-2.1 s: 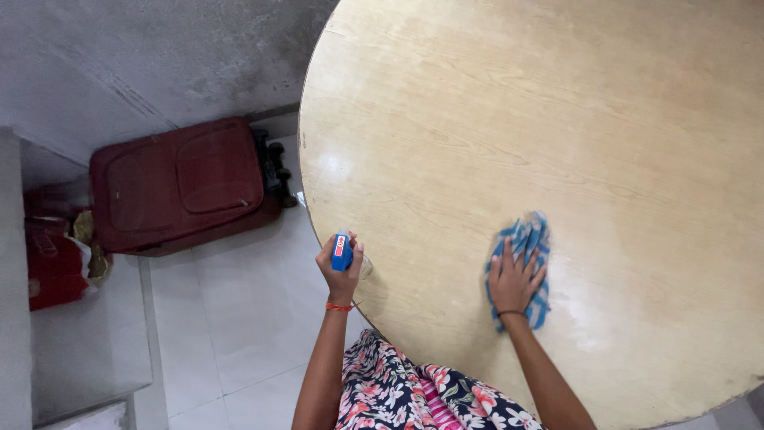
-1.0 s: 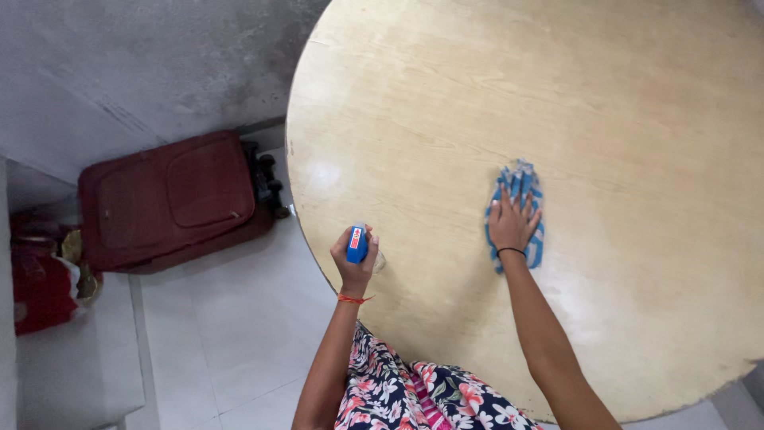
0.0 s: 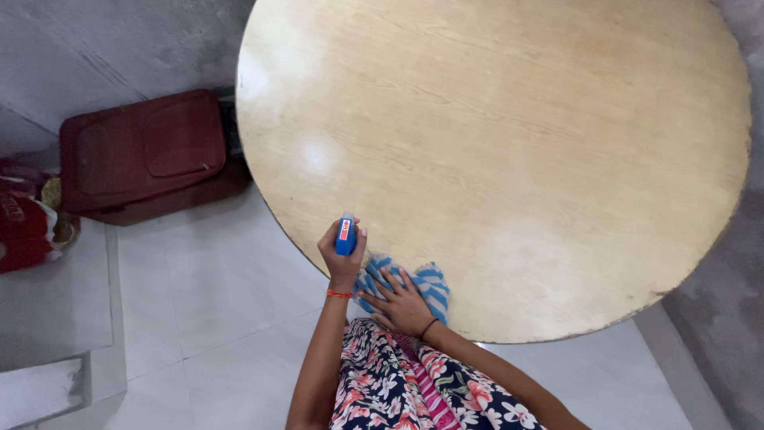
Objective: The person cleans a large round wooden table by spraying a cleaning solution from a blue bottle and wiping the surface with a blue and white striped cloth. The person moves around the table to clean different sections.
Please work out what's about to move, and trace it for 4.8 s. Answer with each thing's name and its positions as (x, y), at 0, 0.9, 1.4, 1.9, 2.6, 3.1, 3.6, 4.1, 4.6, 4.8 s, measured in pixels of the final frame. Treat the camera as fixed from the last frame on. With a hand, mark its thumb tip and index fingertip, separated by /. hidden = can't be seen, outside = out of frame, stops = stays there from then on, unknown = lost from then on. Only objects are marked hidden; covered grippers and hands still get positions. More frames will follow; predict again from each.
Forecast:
spray bottle with blue top: (346, 238) (339, 255) (292, 241) (307, 209) (329, 210) (324, 202) (331, 197) (383, 200) (466, 207) (477, 207)
blue and white striped cloth: (403, 290) (393, 284) (341, 233) (451, 185) (309, 165) (383, 92) (521, 170) (455, 236) (568, 250) (591, 220)
left hand: (362, 228)/(357, 222) (355, 244)/(349, 238) (304, 226)/(298, 221) (322, 199)/(316, 192) (345, 206)/(331, 189) (337, 196)/(329, 182) (348, 193)/(338, 178) (401, 197)/(396, 186) (487, 203)/(480, 191) (495, 201)/(489, 190)
right hand: (372, 315)/(360, 291) (367, 306)/(353, 293) (318, 259)/(311, 232) (430, 172)/(439, 155) (291, 187)/(277, 178) (360, 91)/(359, 74) (503, 153)/(517, 137) (424, 239)/(431, 219) (534, 249)/(541, 225) (559, 215)/(570, 190)

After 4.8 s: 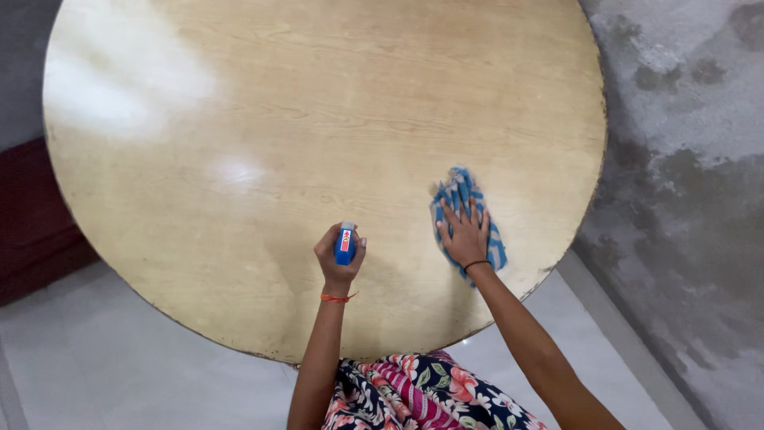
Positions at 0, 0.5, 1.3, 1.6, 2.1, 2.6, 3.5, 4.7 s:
spray bottle with blue top: (345, 246) (380, 208) (361, 128) (360, 126) (333, 180) (334, 215) (349, 197) (351, 196)
blue and white striped cloth: (467, 223) (459, 211) (463, 201) (465, 204) (452, 203) (425, 193) (410, 104) (377, 148)
left hand: (362, 236)/(353, 227) (397, 208)/(381, 196) (383, 123)/(364, 129) (381, 123)/(362, 128) (349, 169)/(341, 165) (353, 205)/(339, 197) (364, 187)/(352, 176) (366, 185)/(355, 177)
right hand: (439, 224)/(443, 199) (428, 196)/(442, 176) (434, 188)/(448, 168) (435, 190)/(449, 170) (423, 192)/(437, 171) (393, 186)/(403, 162) (384, 99)/(388, 80) (354, 163)/(344, 143)

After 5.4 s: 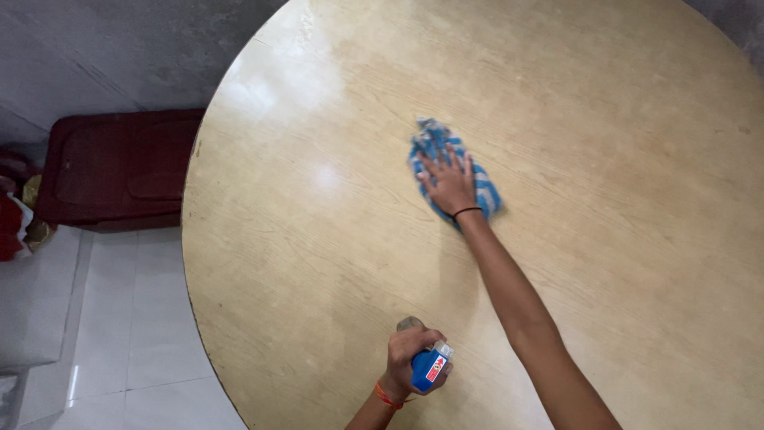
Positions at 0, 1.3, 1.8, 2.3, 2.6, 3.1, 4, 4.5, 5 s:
spray bottle with blue top: (425, 361) (446, 338) (448, 347) (403, 348) (372, 363) (374, 368) (369, 364) outside outside
blue and white striped cloth: (451, 174) (564, 249) (488, 297) (532, 283) (466, 317) (377, 230) (511, 350) (506, 354) outside
left hand: (448, 359)/(441, 340) (468, 337)/(458, 317) (469, 348)/(462, 326) (423, 344)/(414, 329) (394, 352)/(386, 339) (398, 365)/(386, 342) (390, 359)/(383, 346) outside/(409, 423) outside
right hand: (419, 175)/(419, 153) (536, 231)/(552, 210) (456, 295)/(458, 269) (503, 267)/(516, 243) (429, 319)/(432, 291) (350, 245)/(340, 228) (483, 331)/(498, 308) (474, 344)/(480, 317) outside

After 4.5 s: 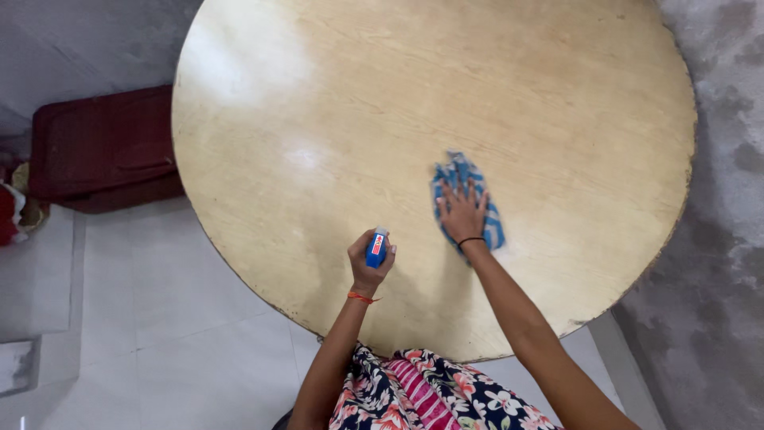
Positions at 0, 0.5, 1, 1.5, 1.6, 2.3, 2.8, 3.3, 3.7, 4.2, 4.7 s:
spray bottle with blue top: (376, 250) (374, 296) (397, 352) (335, 345) (313, 334) (250, 288) (246, 285) (248, 285) (248, 286) (258, 276) (255, 271)
blue and white striped cloth: (466, 205) (471, 294) (487, 272) (483, 333) (459, 325) (447, 328) (418, 274) (370, 305) (398, 261) (338, 270) (394, 227)
left hand: (392, 244)/(385, 233) (391, 287)/(384, 279) (411, 343)/(405, 335) (349, 333)/(342, 325) (327, 321)/(320, 313) (264, 276)/(258, 270) (260, 276)/(252, 268) (262, 276)/(256, 266) (264, 279)/(257, 268) (273, 271)/(262, 257) (270, 266)/(260, 254)
right hand: (439, 201)/(443, 179) (439, 293)/(443, 269) (460, 273)/(460, 250) (450, 332)/(453, 306) (429, 329)/(430, 304) (414, 327)/(421, 301) (392, 267)/(401, 245) (341, 308)/(346, 284) (373, 257)/(380, 234) (311, 283)/(307, 260) (370, 225)/(377, 204)

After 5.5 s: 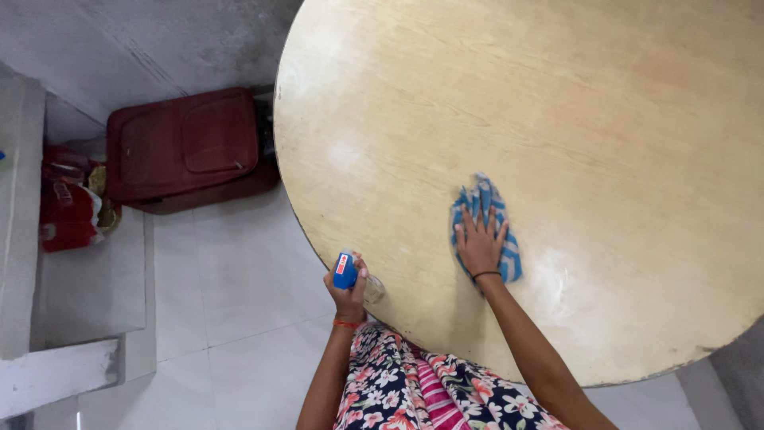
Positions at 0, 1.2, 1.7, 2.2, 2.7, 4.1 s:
spray bottle with blue top: (349, 274) (323, 225) (342, 215) (381, 239) (432, 268) (557, 289)
blue and white striped cloth: (485, 232) (395, 264) (467, 211) (456, 291) (543, 290) (602, 357)
left hand: (364, 269)/(359, 259) (339, 220)/(337, 210) (358, 214)/(356, 202) (397, 239)/(396, 228) (447, 272)/(445, 259) (571, 302)/(570, 282)
right hand: (457, 229)/(465, 207) (364, 269)/(366, 250) (443, 200)/(456, 181) (431, 278)/(447, 259) (520, 270)/(539, 254) (615, 343)/(649, 363)

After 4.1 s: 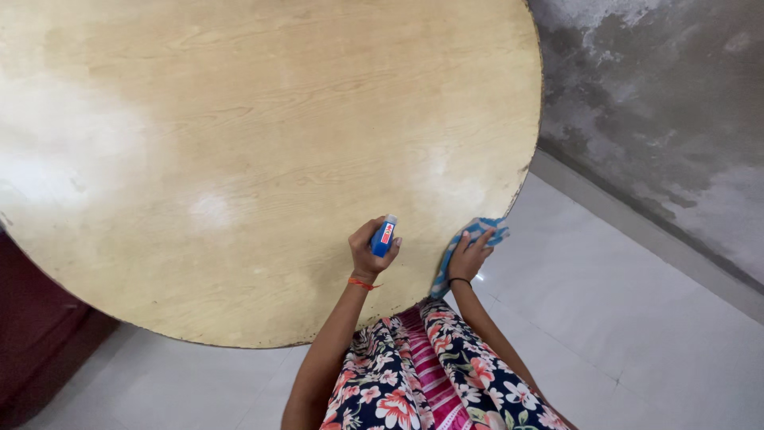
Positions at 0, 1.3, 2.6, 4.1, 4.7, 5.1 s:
spray bottle with blue top: (383, 236) (444, 189) (415, 206) (308, 286) (287, 294) (273, 313)
blue and white striped cloth: (467, 251) (501, 219) (464, 182) (428, 168) (336, 216) (329, 181)
left hand: (399, 239)/(390, 224) (459, 185)/(450, 170) (429, 196)/(415, 185) (315, 269)/(301, 266) (299, 279)/(278, 273) (284, 295)/(267, 292)
right hand: (466, 234)/(496, 230) (516, 191)/(525, 193) (433, 208)/(421, 188) (394, 178)/(390, 155) (309, 243)/(293, 227) (297, 201)/(285, 181)

